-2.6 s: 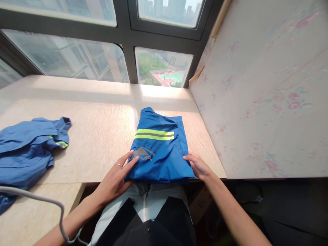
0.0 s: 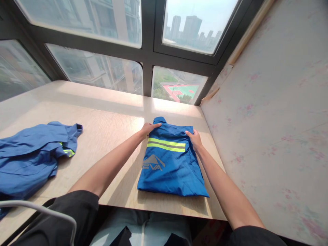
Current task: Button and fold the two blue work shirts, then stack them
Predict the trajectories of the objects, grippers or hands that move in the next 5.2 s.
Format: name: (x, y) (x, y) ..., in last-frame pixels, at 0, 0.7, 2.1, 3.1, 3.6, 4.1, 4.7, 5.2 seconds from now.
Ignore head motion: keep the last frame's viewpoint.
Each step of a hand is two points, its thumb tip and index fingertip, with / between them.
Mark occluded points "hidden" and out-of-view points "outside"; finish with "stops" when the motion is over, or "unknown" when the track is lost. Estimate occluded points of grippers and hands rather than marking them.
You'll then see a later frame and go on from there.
right hand: (185, 131)/(187, 130) (188, 130)/(190, 128) (174, 136)/(177, 130) (147, 125)/(150, 119) (143, 146)/(142, 132) (158, 140)/(155, 130) (168, 129)/(163, 126) (166, 138)/(168, 128)

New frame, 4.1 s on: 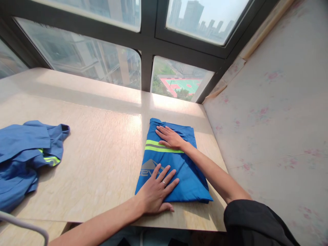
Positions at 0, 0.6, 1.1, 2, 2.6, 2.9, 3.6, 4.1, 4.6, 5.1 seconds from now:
bright blue folded work shirt with grey logo: (172, 159) (172, 160) (173, 160) (172, 160) (173, 161) (174, 160) (201, 159) (205, 160) (204, 157) (204, 155)
left hand: (174, 210)/(179, 180) (175, 214)/(181, 182) (174, 212)/(180, 182) (175, 210)/(179, 181) (173, 196)/(177, 174) (158, 169)/(156, 154) (182, 176)/(184, 160) (183, 175)/(184, 159) (185, 175)/(187, 159) (186, 172)/(188, 156)
right hand: (159, 143)/(155, 132) (170, 130)/(164, 126) (167, 140)/(169, 129) (173, 184)/(177, 166) (185, 190)/(189, 170) (189, 184)/(191, 168) (211, 175)/(216, 167) (217, 182)/(211, 171) (216, 180)/(212, 170) (215, 179)/(212, 169)

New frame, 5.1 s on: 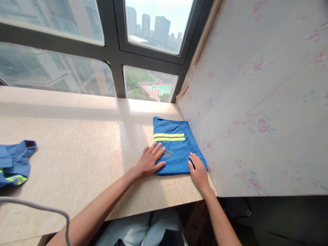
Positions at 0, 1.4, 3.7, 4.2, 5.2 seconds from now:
bright blue folded work shirt with grey logo: (176, 144) (184, 149) stops
purplish-blue short-sleeved button work shirt: (14, 163) (14, 163) (73, 176) (34, 232) (70, 198)
left hand: (164, 162)/(165, 148) (58, 184)/(66, 178) outside (104, 162)/(84, 120) unknown
right hand: (189, 162)/(187, 156) (125, 162)/(125, 158) (143, 101)/(146, 97) (86, 135)/(79, 121) (160, 138)/(155, 135)

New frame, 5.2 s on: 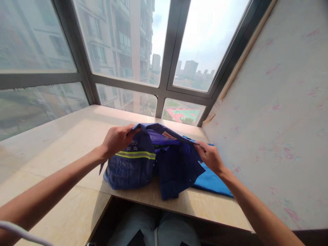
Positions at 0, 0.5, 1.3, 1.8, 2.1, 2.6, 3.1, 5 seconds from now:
purplish-blue short-sleeved button work shirt: (153, 161) (152, 159) (151, 155) (147, 166) (146, 165) (148, 161) (148, 159) (144, 169)

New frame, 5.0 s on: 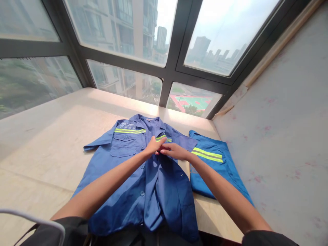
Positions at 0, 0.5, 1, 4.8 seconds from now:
purplish-blue short-sleeved button work shirt: (143, 174) (141, 171) (136, 170) (149, 160)
left hand: (166, 139)/(160, 140) (145, 132)/(140, 130) (154, 170)/(152, 150) (119, 141)/(117, 142)
right hand: (161, 152)/(157, 152) (182, 152)/(186, 143) (185, 145)/(183, 146) (140, 171)/(139, 157)

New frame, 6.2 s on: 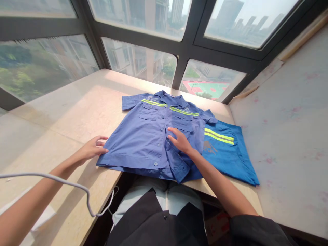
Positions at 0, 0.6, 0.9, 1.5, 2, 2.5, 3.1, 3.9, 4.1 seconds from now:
purplish-blue short-sleeved button work shirt: (159, 135) (160, 130) (163, 125) (161, 125) (162, 126) (160, 126) (162, 124) stops
left hand: (110, 150)/(109, 140) (141, 157)/(143, 141) (142, 147)/(144, 132) (152, 148)/(150, 150) (149, 155)/(152, 149) (140, 156)/(146, 150) (154, 154)/(153, 151) (156, 152)/(156, 150) (156, 152)/(157, 151)
right hand: (169, 136)/(166, 129) (173, 133)/(179, 126) (174, 126)/(180, 120) (167, 131)/(170, 123) (169, 131)/(171, 124) (173, 128)/(175, 122) (155, 159)/(155, 151) (167, 145)/(166, 144) (167, 146)/(166, 144)

